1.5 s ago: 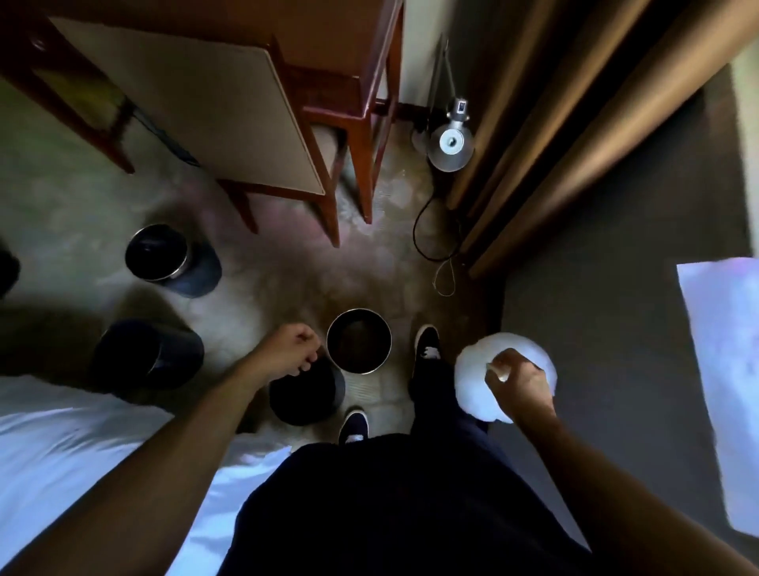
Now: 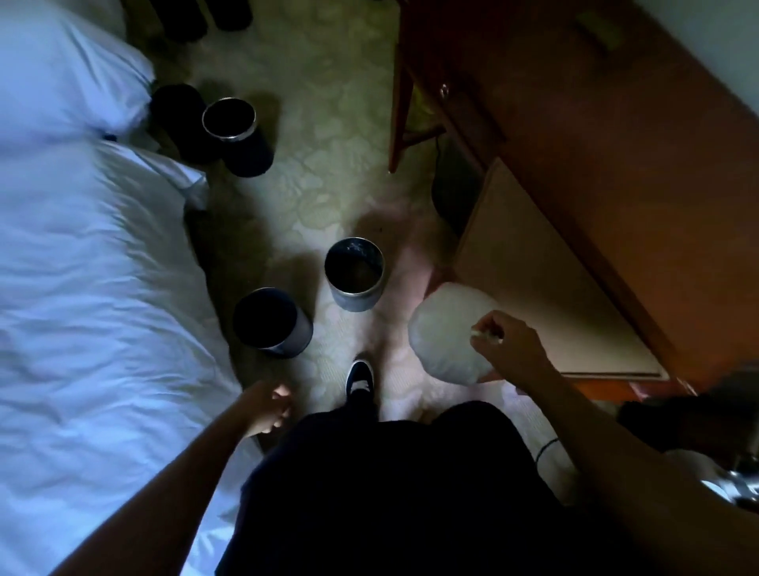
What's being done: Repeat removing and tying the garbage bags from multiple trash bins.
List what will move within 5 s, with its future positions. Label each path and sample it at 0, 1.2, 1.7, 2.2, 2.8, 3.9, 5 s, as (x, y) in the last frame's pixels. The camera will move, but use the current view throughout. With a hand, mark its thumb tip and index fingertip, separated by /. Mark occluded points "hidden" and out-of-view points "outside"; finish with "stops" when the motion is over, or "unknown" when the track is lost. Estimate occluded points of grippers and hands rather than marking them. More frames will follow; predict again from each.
tied white garbage bag: (453, 333) (338, 120) (335, 59) outside outside outside outside
left hand: (286, 404)/(286, 409) (236, 237)/(239, 241) (233, 139)/(234, 148) outside outside outside outside
right hand: (472, 341)/(478, 335) (343, 114)/(345, 106) (342, 67)/(342, 60) (361, 18)/(360, 10) outside outside outside

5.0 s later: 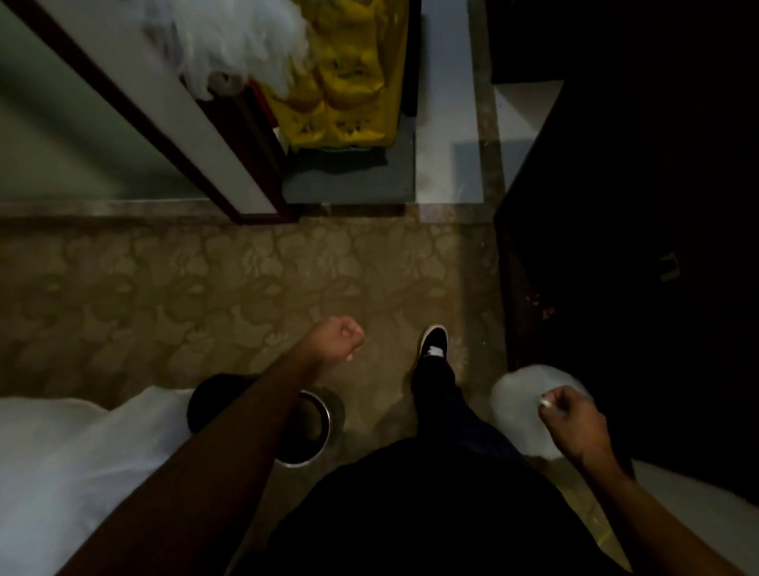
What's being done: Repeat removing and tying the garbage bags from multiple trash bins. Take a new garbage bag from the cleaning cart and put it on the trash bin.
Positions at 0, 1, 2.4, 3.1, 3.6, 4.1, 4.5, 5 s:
tied white garbage bag: (536, 410) (340, 3) outside outside outside outside outside hidden
clear plastic garbage bag: hidden hidden hidden outside outside outside outside (218, 239)
left hand: (360, 337)/(357, 344) (284, 151)/(285, 149) outside outside outside outside outside (335, 346)/(331, 341)
right hand: (541, 408)/(542, 407) outside outside outside outside outside outside (249, 219)/(257, 207)

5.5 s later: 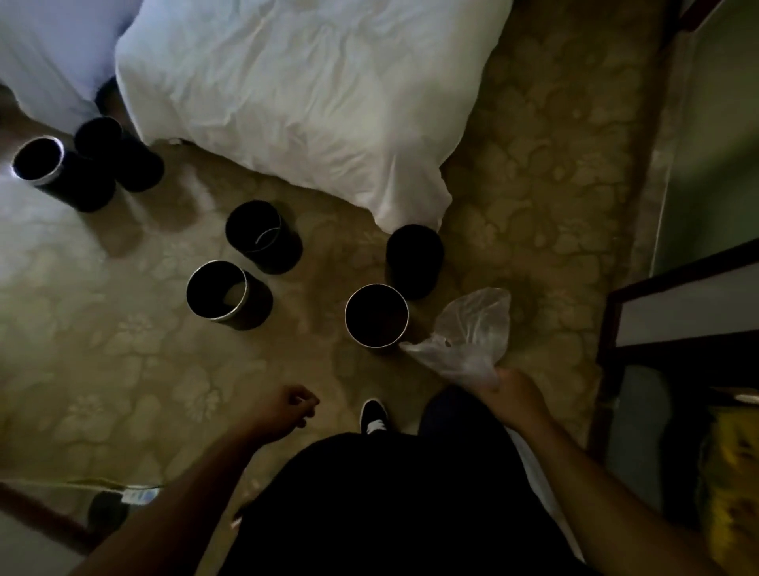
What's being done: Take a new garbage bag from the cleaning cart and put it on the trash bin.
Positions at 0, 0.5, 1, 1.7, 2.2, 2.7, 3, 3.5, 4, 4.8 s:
clear plastic garbage bag: (468, 342) (465, 270) (497, 189) (405, 156) (387, 182) (401, 199) (407, 215) (403, 229) (404, 229) (400, 234)
left hand: (310, 402)/(313, 408) (313, 266)/(315, 270) (381, 147)/(381, 152) (397, 134)/(425, 139) (407, 172)/(406, 175) (427, 182)/(427, 180) (426, 203)/(435, 205) (423, 215)/(428, 218) (436, 212)/(432, 214) (391, 220)/(389, 231)
right hand: (467, 382)/(477, 389) (452, 295)/(455, 311) (458, 193)/(460, 204) (394, 177)/(394, 166) (391, 184)/(400, 205) (381, 219)/(385, 221) (384, 235)/(390, 232) (378, 245)/(379, 251) (375, 247)/(377, 243) (382, 232)/(387, 251)

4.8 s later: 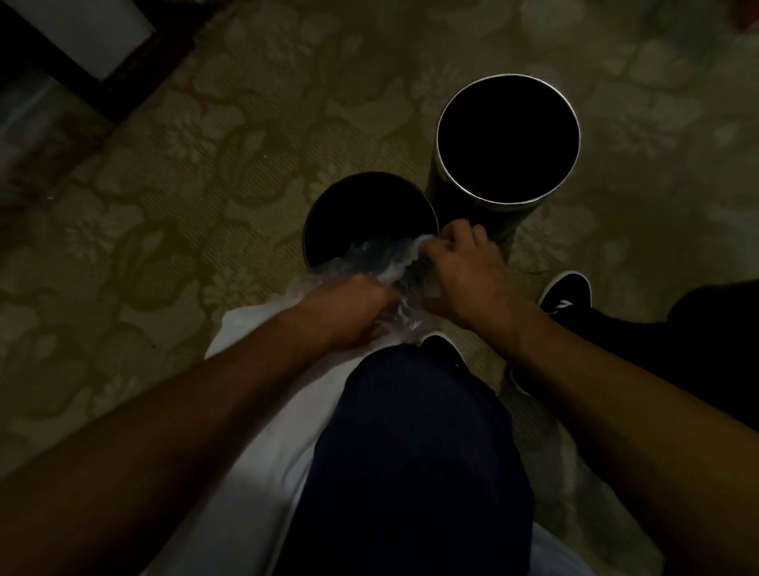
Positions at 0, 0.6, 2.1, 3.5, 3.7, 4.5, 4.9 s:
clear plastic garbage bag: (379, 276) (380, 278) (370, 250) (370, 247) (371, 247) (374, 253) (374, 253)
black bin shell with silver rim: (504, 150) (504, 150) (504, 150) (504, 150) (504, 150) (504, 148) (518, 93)
left hand: (385, 322)/(400, 300) (359, 316)/(356, 312) (306, 193)/(325, 218) (376, 300)/(372, 309) (368, 303)/(375, 289) (436, 158)/(447, 120) (436, 114)/(439, 55)
right hand: (418, 300)/(427, 249) (420, 320)/(416, 303) (395, 209)/(414, 194) (379, 219)/(358, 183) (384, 220)/(365, 190) (559, 176)/(571, 141) (588, 120)/(590, 80)

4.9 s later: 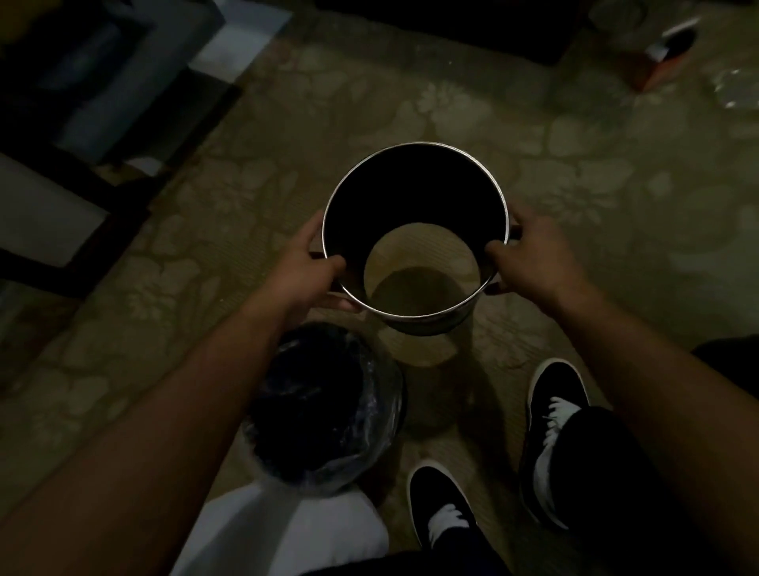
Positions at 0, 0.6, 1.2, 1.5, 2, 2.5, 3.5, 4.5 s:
black bin shell with silver rim: (416, 235) (166, 375) (213, 423) (229, 409) (275, 401) (302, 399) (318, 394) (318, 394)
left hand: (341, 271)/(333, 215) outside (84, 535)/(51, 428) (104, 511)/(73, 413) (176, 489)/(154, 404) (235, 467)/(213, 405) (209, 517)/(223, 491) outside
right hand: (492, 251)/(483, 209) (332, 361)/(277, 275) (326, 416)/(271, 336) (333, 401)/(289, 331) (360, 400)/(330, 344) (371, 404)/(350, 359) (401, 482)/(385, 444) unknown

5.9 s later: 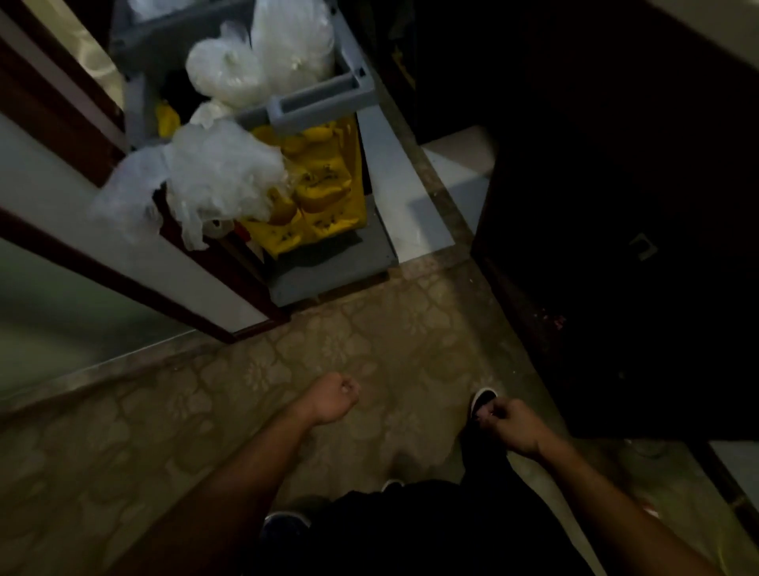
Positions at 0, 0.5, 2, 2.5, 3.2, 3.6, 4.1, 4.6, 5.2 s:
folded translucent garbage bag: (128, 196) (128, 196) (120, 146) (117, 331) (323, 554) outside outside outside outside
left hand: (353, 392)/(358, 399) (361, 353)/(368, 354) (98, 88)/(108, 97) (251, 297)/(236, 308) outside outside outside outside outside
right hand: (483, 419)/(485, 429) (411, 280)/(416, 290) (87, 79)/(118, 112) (171, 324)/(160, 330) (337, 518)/(326, 529) outside outside outside outside

